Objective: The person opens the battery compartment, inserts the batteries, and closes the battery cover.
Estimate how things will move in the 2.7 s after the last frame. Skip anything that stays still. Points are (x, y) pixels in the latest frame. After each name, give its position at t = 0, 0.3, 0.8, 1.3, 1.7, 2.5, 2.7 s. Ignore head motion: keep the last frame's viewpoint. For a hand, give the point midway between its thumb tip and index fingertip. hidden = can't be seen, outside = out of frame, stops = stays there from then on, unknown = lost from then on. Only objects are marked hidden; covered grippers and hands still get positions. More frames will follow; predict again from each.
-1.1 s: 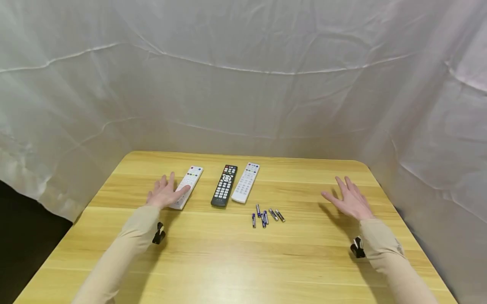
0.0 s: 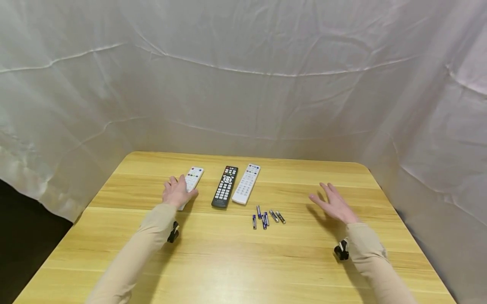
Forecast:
white remote control: (188, 187) (189, 186) (189, 186) (190, 182) (199, 180) (217, 185) (223, 189)
left hand: (191, 183) (190, 184) (191, 184) (192, 179) (199, 176) (217, 180) (221, 184)

